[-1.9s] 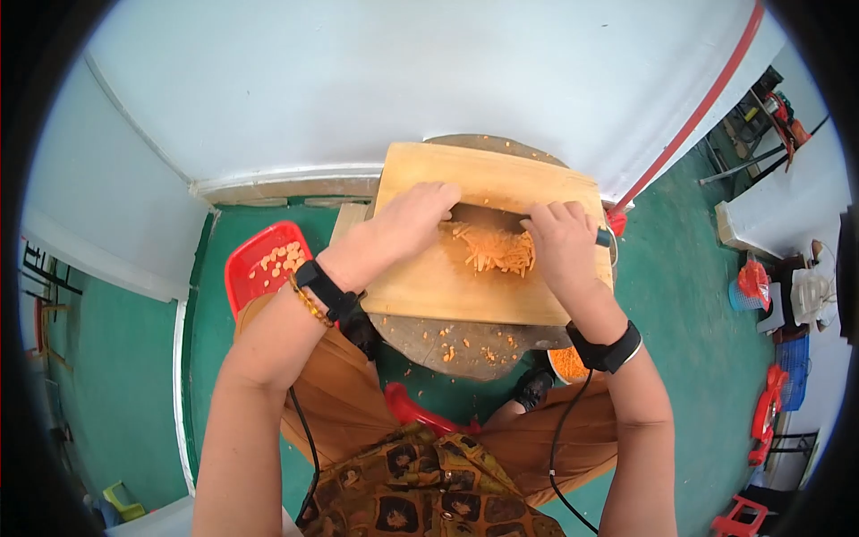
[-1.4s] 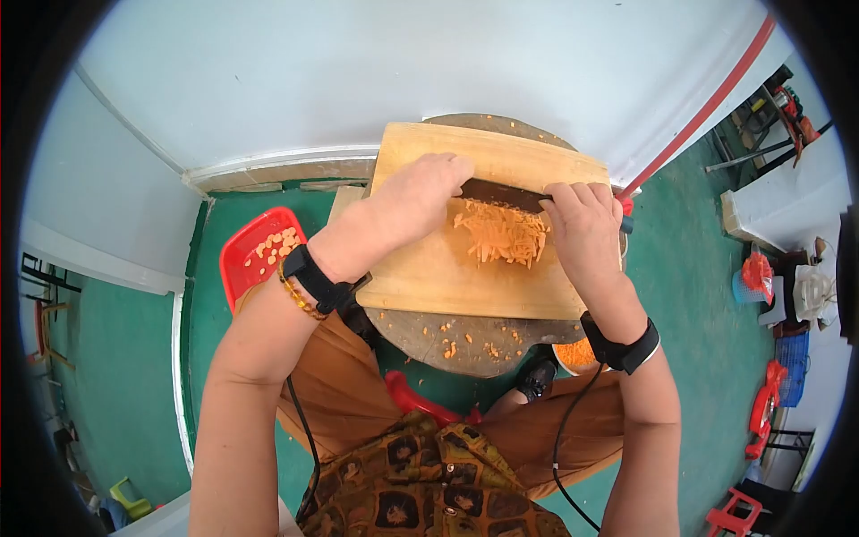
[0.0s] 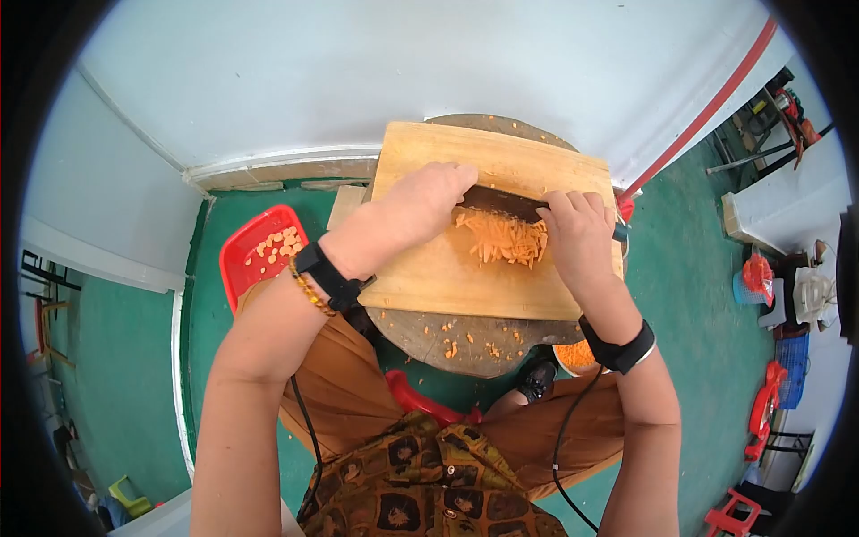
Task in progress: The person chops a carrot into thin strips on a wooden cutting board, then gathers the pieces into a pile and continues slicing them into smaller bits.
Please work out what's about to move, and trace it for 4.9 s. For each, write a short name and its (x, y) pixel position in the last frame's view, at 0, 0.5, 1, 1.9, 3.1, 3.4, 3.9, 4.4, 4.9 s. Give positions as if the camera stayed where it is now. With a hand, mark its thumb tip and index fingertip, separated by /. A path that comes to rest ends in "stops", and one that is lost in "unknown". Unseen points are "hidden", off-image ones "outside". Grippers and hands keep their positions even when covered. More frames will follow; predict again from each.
black kitchen knife with teal handle: (525, 208) (529, 203) (526, 200) (528, 203) (540, 201) (536, 204) (530, 203) (538, 190) (530, 198)
left hand: (447, 191)/(459, 183) (450, 189)/(464, 180) (452, 183)/(464, 177) (453, 185)/(462, 180) (461, 186)/(472, 179) (461, 187)/(474, 180) (462, 185)/(467, 177) (461, 177)/(465, 170) (455, 180)/(471, 173)
right hand: (543, 211)/(550, 208) (549, 209)/(556, 203) (545, 205)/(551, 200) (548, 208)/(556, 206) (560, 208)/(571, 206) (557, 211)/(568, 211) (546, 208)/(556, 206) (559, 197)/(571, 194) (553, 202)/(562, 200)

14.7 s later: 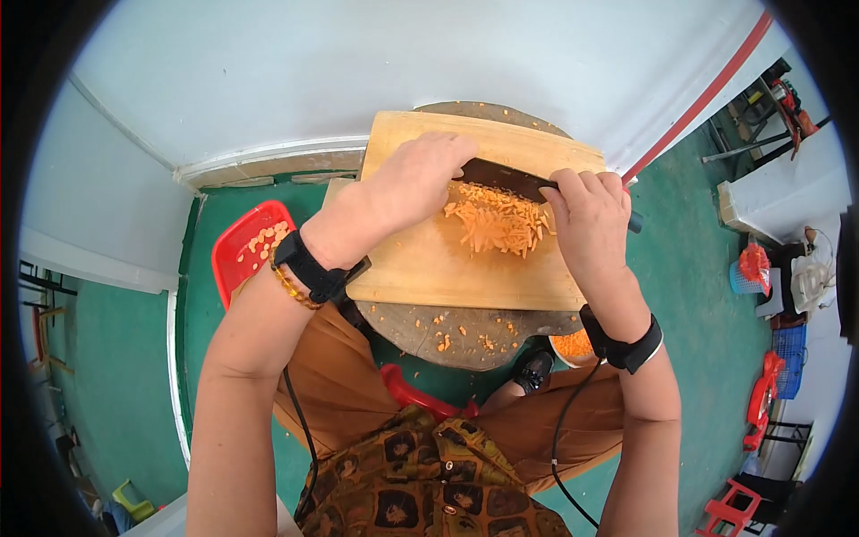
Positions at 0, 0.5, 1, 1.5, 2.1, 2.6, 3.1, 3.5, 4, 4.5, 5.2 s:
left hand: (443, 175)/(457, 165) (441, 177)/(456, 168) (443, 174)/(458, 166) (449, 167)/(456, 160) (444, 170)/(460, 159) (451, 169)/(461, 159) (449, 158)/(460, 150) (450, 161)/(462, 153) (450, 158)/(464, 148) (450, 164)/(461, 156) (446, 130)/(451, 106)
right hand: (545, 194)/(559, 195) (539, 195)/(551, 195) (538, 192)/(550, 190) (544, 191)/(556, 189) (541, 189)/(552, 189) (541, 185)/(554, 185) (542, 179)/(556, 180) (538, 182)/(549, 180) (546, 175)/(559, 175) (538, 181)/(552, 182) (569, 200)/(587, 210)

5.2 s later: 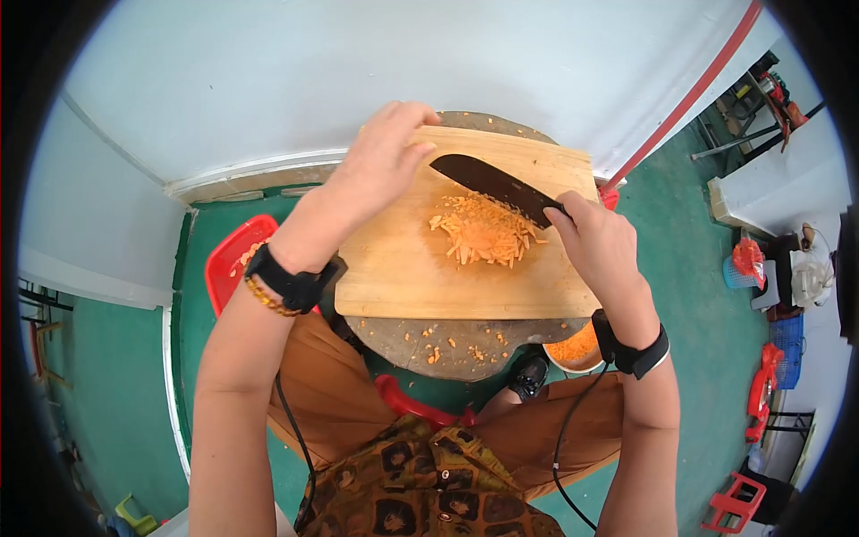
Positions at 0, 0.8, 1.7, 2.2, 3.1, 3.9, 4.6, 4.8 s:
left hand: (428, 144)/(432, 119) (421, 131)/(423, 123) (410, 219)/(401, 197) stops
right hand: (554, 209)/(573, 218) (544, 233)/(557, 226) (547, 237)/(554, 224) (542, 235)/(554, 234) (540, 236)/(555, 242) (547, 233)/(563, 242) stops

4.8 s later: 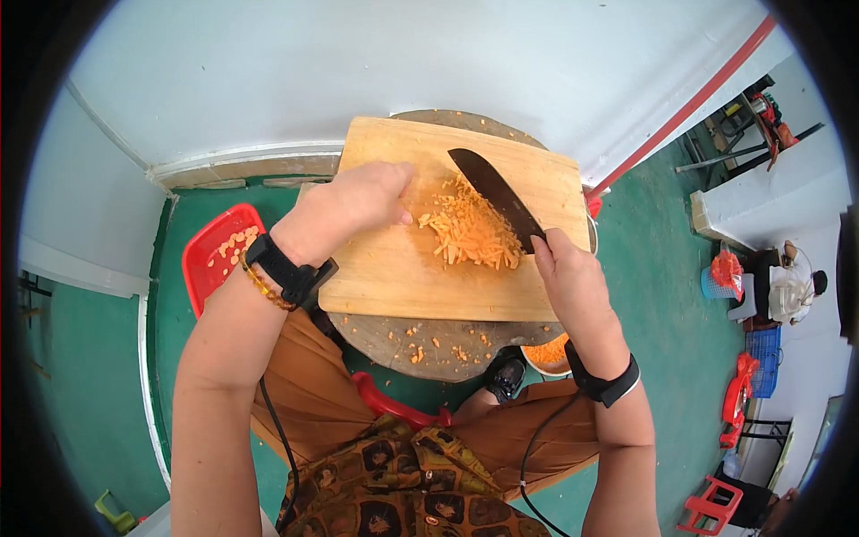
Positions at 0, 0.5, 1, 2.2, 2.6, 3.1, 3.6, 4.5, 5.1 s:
left hand: (403, 218)/(395, 193) (403, 219)/(394, 192) (403, 218)/(394, 191) (401, 216)/(394, 191) (403, 219)/(393, 193) (405, 219)/(395, 192) (405, 219)/(396, 191) (404, 220)/(396, 192) (444, 266)/(438, 244)

